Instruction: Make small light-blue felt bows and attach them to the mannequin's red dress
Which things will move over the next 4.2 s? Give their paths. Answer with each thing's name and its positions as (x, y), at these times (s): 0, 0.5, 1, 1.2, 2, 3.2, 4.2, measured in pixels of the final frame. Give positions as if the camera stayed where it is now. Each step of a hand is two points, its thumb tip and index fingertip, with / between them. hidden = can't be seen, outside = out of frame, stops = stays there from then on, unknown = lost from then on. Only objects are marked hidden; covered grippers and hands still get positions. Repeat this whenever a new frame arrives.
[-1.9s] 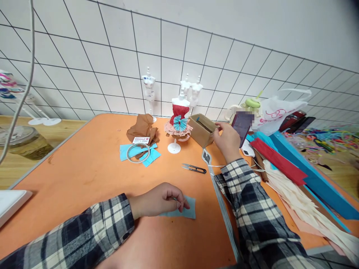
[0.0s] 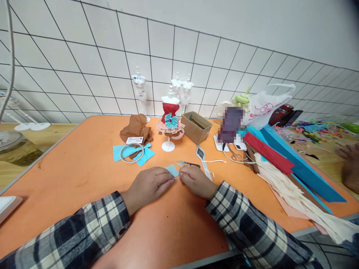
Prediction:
light-blue felt piece: (172, 172) (171, 171) (171, 173) (173, 173) (181, 192) stops
left hand: (171, 181)/(173, 181) (171, 178)/(169, 188) (172, 180)/(168, 187) (173, 183)/(171, 186) (182, 186)/(182, 181) stops
right hand: (182, 173)/(184, 183) (175, 179)/(171, 182) (192, 164)/(187, 158) (191, 165)/(188, 162) (191, 166)/(190, 166) (188, 164)/(189, 165) (188, 167)/(186, 166)

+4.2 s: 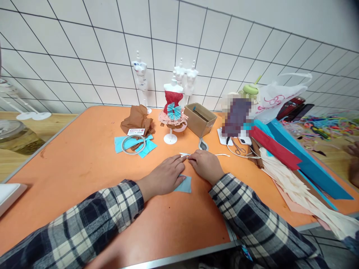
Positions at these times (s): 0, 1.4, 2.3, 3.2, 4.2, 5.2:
light-blue felt piece: (183, 185) (170, 178) (172, 170) (171, 163) (173, 166) (173, 165)
left hand: (184, 178)/(183, 172) (177, 175)/(171, 163) (163, 176)/(175, 170) (170, 177)/(171, 180) (173, 179)/(172, 178) (172, 174)/(175, 176)
right hand: (190, 160)/(189, 159) (185, 178)/(174, 155) (183, 177)/(178, 151) (180, 176)/(174, 151) (181, 175)/(172, 152) (180, 173)/(171, 152)

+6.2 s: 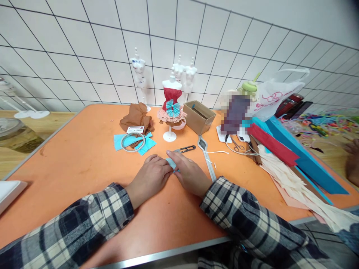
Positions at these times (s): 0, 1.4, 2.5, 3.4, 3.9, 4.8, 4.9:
light-blue felt piece: (172, 164) (175, 168) (175, 171) (171, 161) (170, 155) (175, 160) (175, 159)
left hand: (170, 171)/(175, 173) (171, 171)/(173, 174) (171, 170)/(173, 173) (172, 173)/(174, 175) (166, 159)/(166, 161) (171, 164)/(173, 167) (171, 165)/(173, 168)
right hand: (176, 170)/(166, 152) (179, 169)/(168, 150) (179, 169)/(170, 148) (178, 170)/(170, 151) (171, 171)/(173, 172) (173, 164)/(181, 158) (173, 163)/(181, 157)

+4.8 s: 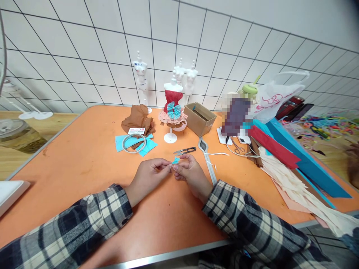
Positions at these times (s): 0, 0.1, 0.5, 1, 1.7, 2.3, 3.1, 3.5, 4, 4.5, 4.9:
light-blue felt piece: (176, 161) (176, 161) (176, 161) (172, 159) (178, 182) (176, 161) (179, 190) (176, 181) (175, 175) stops
left hand: (172, 166)/(173, 169) (172, 166)/(174, 169) (173, 167)/(175, 171) (170, 163)/(172, 166) (167, 176)/(176, 180) (170, 166)/(171, 170) (171, 188)/(176, 191) (171, 179)/(173, 180) (170, 176)/(170, 176) (171, 175)/(170, 176) (174, 176)/(174, 180)
right hand: (174, 166)/(182, 159) (174, 165)/(182, 159) (175, 164)/(181, 160) (173, 167)/(178, 163) (176, 173)/(175, 165) (175, 171)/(171, 172) (176, 188)/(180, 178) (177, 178)/(174, 175) (174, 172)/(177, 174) (176, 174)/(174, 174) (175, 175)/(175, 175)

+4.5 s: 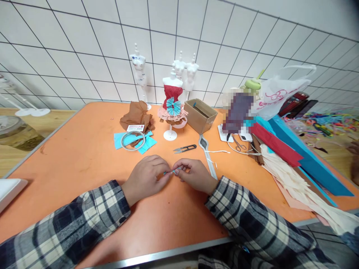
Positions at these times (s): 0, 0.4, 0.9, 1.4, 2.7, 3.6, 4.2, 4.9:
light-blue felt piece: (174, 172) (174, 174) (173, 172) (174, 170) (174, 161) (174, 167) (171, 169) (166, 160)
left hand: (170, 173)/(170, 174) (174, 174)/(174, 178) (173, 171)/(174, 174) (173, 171)/(173, 174) (169, 163)/(171, 149) (170, 168)/(173, 168) (171, 169)/(172, 172) (169, 162)/(168, 167)
right hand: (176, 172)/(173, 172) (175, 173)/(175, 173) (175, 170)/(173, 170) (179, 170)/(171, 161) (180, 162)/(178, 162) (176, 167)/(176, 167) (176, 166)/(175, 160) (182, 157)/(179, 154)

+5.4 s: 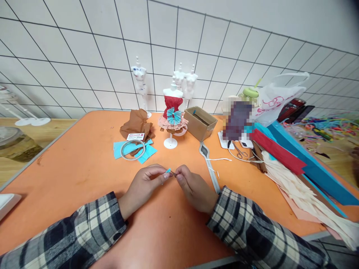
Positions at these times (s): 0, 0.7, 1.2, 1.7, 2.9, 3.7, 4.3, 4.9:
light-blue felt piece: (168, 171) (172, 177) (172, 178) (172, 178) (173, 170) (174, 178) (176, 177) (173, 173)
black thread snips: (175, 174) (176, 176) (176, 177) (175, 177) (189, 169) (188, 170) (187, 176) (190, 169)
left hand: (171, 175)/(170, 181) (172, 180)/(172, 185) (172, 180)/(173, 186) (174, 182)/(172, 189) (165, 165)/(169, 161) (174, 178)/(171, 183) (175, 177)/(175, 182) (171, 174)/(171, 177)
right hand: (178, 176)/(177, 180) (175, 180)/(176, 181) (174, 181)/(176, 182) (174, 181)/(177, 184) (179, 172)/(179, 173) (176, 177)/(175, 177) (177, 179)/(175, 177) (180, 171)/(181, 173)

